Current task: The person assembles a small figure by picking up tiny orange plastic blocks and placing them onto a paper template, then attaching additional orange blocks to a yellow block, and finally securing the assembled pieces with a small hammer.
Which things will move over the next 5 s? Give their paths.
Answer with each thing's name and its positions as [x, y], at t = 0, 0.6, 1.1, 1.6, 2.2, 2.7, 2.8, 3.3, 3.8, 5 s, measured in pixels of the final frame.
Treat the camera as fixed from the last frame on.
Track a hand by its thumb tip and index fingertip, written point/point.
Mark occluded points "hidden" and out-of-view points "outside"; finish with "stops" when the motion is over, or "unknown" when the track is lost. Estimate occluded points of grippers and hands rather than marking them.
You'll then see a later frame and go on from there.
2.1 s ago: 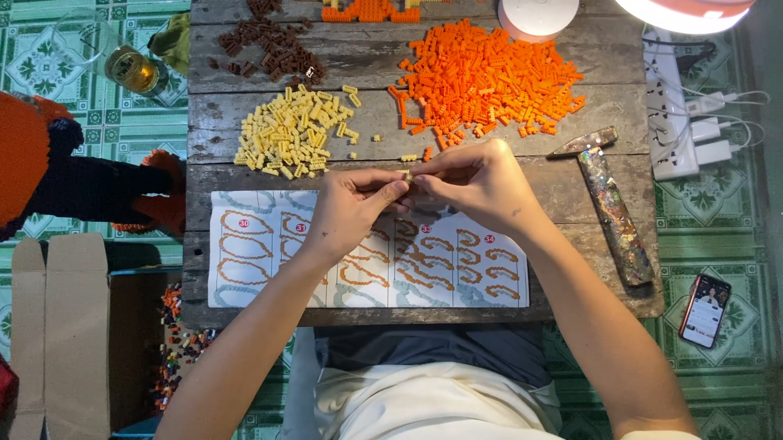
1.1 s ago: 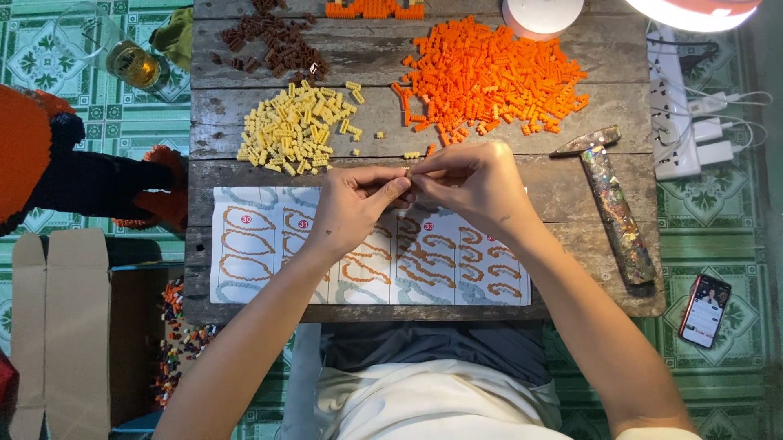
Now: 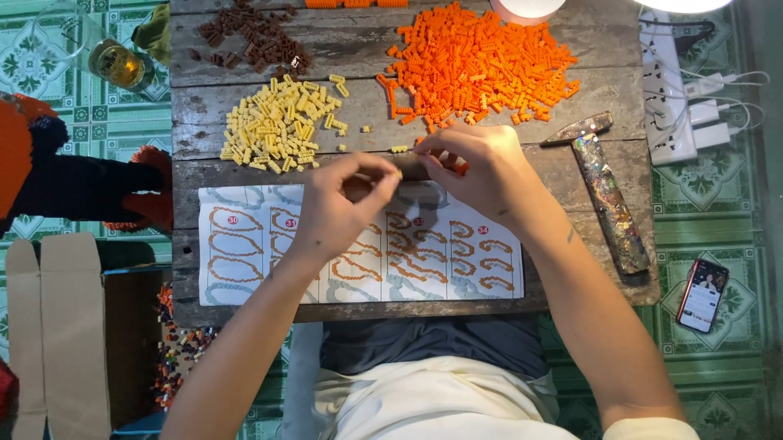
small orange block loop: [455, 165] [455, 165] [455, 165] [455, 165] [455, 165] [455, 165] [455, 165] [455, 165] [455, 165] [443, 192]
small yellow block assembly: [398, 175] [399, 204] [400, 228] [409, 227] [410, 226] [411, 225] [411, 225] [418, 228] [418, 229] [467, 251]
tiny yellow block: [399, 149] [399, 149] [399, 149] [399, 149] [399, 149] [415, 216] [418, 228] [418, 229] [417, 228] hidden
left hand: [394, 182]/[395, 175] [401, 221]/[401, 219] [400, 243]/[408, 228] [406, 243]/[411, 228] [409, 245]/[411, 227] [403, 245]/[414, 226] [406, 244]/[415, 226] [409, 247]/[419, 229] [409, 246]/[420, 229] [421, 217]/[425, 202]
right hand: [426, 160]/[420, 153] [442, 236]/[430, 224] [438, 239]/[428, 221] [422, 236]/[417, 221] [431, 205]/[419, 201] [433, 217]/[428, 210] [447, 237]/[438, 230] [439, 239]/[430, 223] [438, 238]/[428, 224] [494, 255]/[486, 250]

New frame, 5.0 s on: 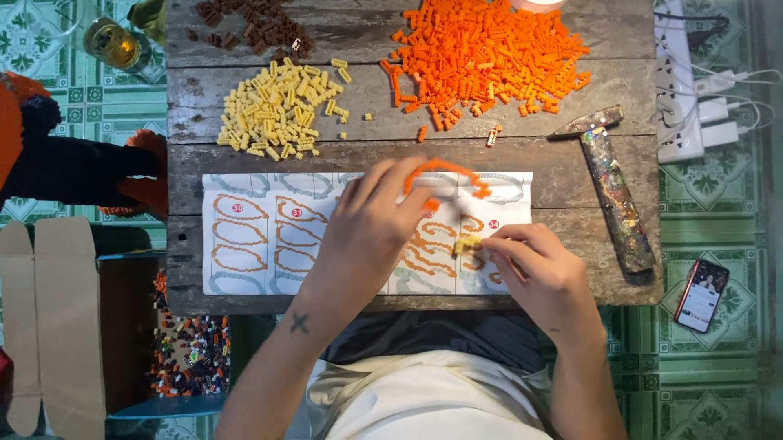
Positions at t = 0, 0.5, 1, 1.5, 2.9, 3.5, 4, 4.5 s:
small orange block loop: [445, 183] [432, 215] [434, 219] [428, 220] stops
small yellow block assembly: [467, 244] [493, 229] [460, 232] [431, 228] [431, 226] [446, 224] stops
left hand: [421, 208]/[426, 194] [416, 243]/[421, 227] [419, 245]/[420, 227] [421, 246]/[422, 227] [414, 247]/[425, 235] [414, 249]/[431, 224] [442, 252]/[454, 226] [443, 252]/[454, 226]
right hand: [495, 249]/[486, 244] [518, 233]/[510, 225] [485, 236]/[476, 235] [452, 227]/[443, 219] [450, 227]/[441, 217] [476, 231]/[469, 219] stops

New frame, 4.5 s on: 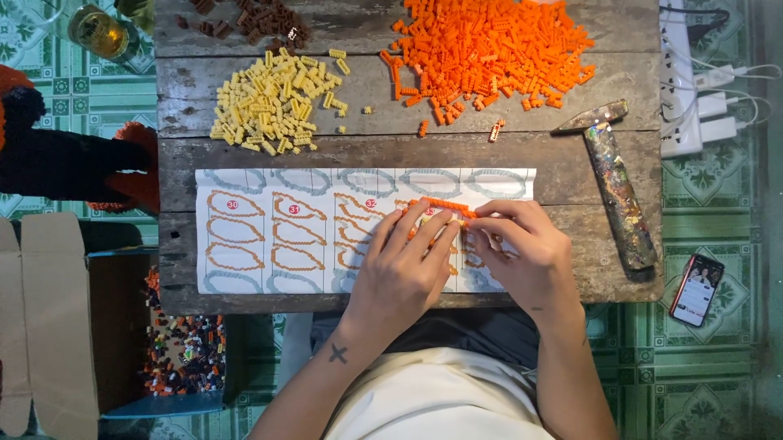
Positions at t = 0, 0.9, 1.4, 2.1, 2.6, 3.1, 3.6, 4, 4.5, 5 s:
printed paper template: [365, 231] [365, 231] [365, 231] [365, 231] [364, 282] [341, 285] [362, 269] [369, 253] [359, 223] [360, 224]
small orange block loop: [437, 211] [437, 219] [439, 219] [480, 184] [551, 178] [421, 339] [437, 295] [494, 296] [508, 255] [496, 232]
small yellow block assembly: [448, 220] [438, 219] [443, 221] [485, 190] [556, 185] [429, 337] [442, 293] [504, 290] [519, 251] [506, 231]
large two-lobed orange and yellow block assembly: hidden outside outside outside [411, 195] [399, 180] [375, 216] [367, 206] [353, 178] [382, 210]
left hand: [448, 249]/[460, 223] [416, 244]/[419, 189] outside outside [428, 227]/[444, 177] [419, 213]/[431, 172] [398, 256]/[407, 212] [395, 239]/[402, 199] [387, 203]/[393, 168] [417, 242]/[428, 211]
right hand: [477, 227]/[470, 219] [471, 229]/[467, 205] [472, 237]/[475, 216] [509, 214]/[518, 194] [570, 210]/[583, 193] [466, 329]/[460, 308] [475, 288]/[467, 257] [539, 285]/[544, 260] [557, 248]/[559, 231] [544, 227]/[542, 217]

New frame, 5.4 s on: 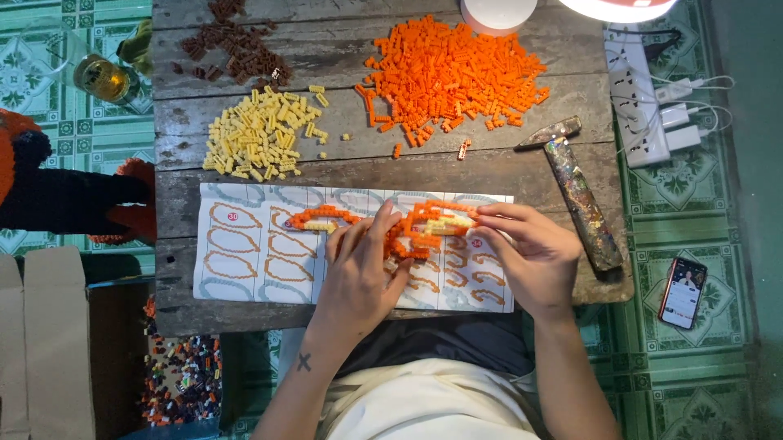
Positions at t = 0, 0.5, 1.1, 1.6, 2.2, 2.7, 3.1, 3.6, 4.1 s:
small hammer with speckled handle: [579, 193] [579, 193] [573, 192] [587, 191] [519, 263] [519, 262] [514, 264] [513, 260] [503, 247]
small yellow block assembly: [448, 224] [435, 233] [436, 232] [443, 230] stops
large two-lobed orange and yellow block assembly: [371, 229] [372, 230] [376, 229] [388, 227] stops
left hand: [408, 262]/[396, 204] [415, 262]/[414, 220] [407, 262]/[406, 222] [416, 260]/[415, 220] stops
right hand: [477, 229]/[481, 221] [460, 234]/[456, 223] [561, 229]/[589, 188] [592, 227]/[612, 182] [539, 300]/[539, 260] [543, 300]/[541, 266] [538, 301]/[536, 271] [539, 299]/[537, 266] [535, 294]/[528, 259]

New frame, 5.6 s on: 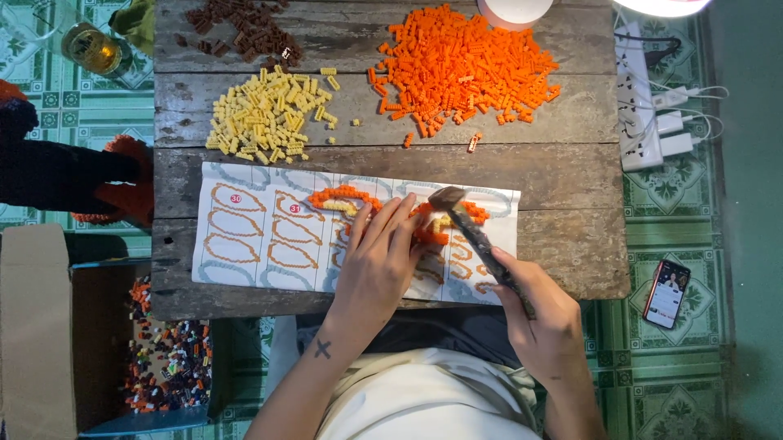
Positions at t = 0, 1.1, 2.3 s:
small yellow block assembly: [444, 222] [442, 223] [462, 215]
left hand: [414, 250]/[413, 211] [418, 251]/[414, 213] [419, 253]/[399, 192]
right hand: [498, 290]/[497, 252] [499, 290]/[493, 254] [493, 286]/[479, 245]

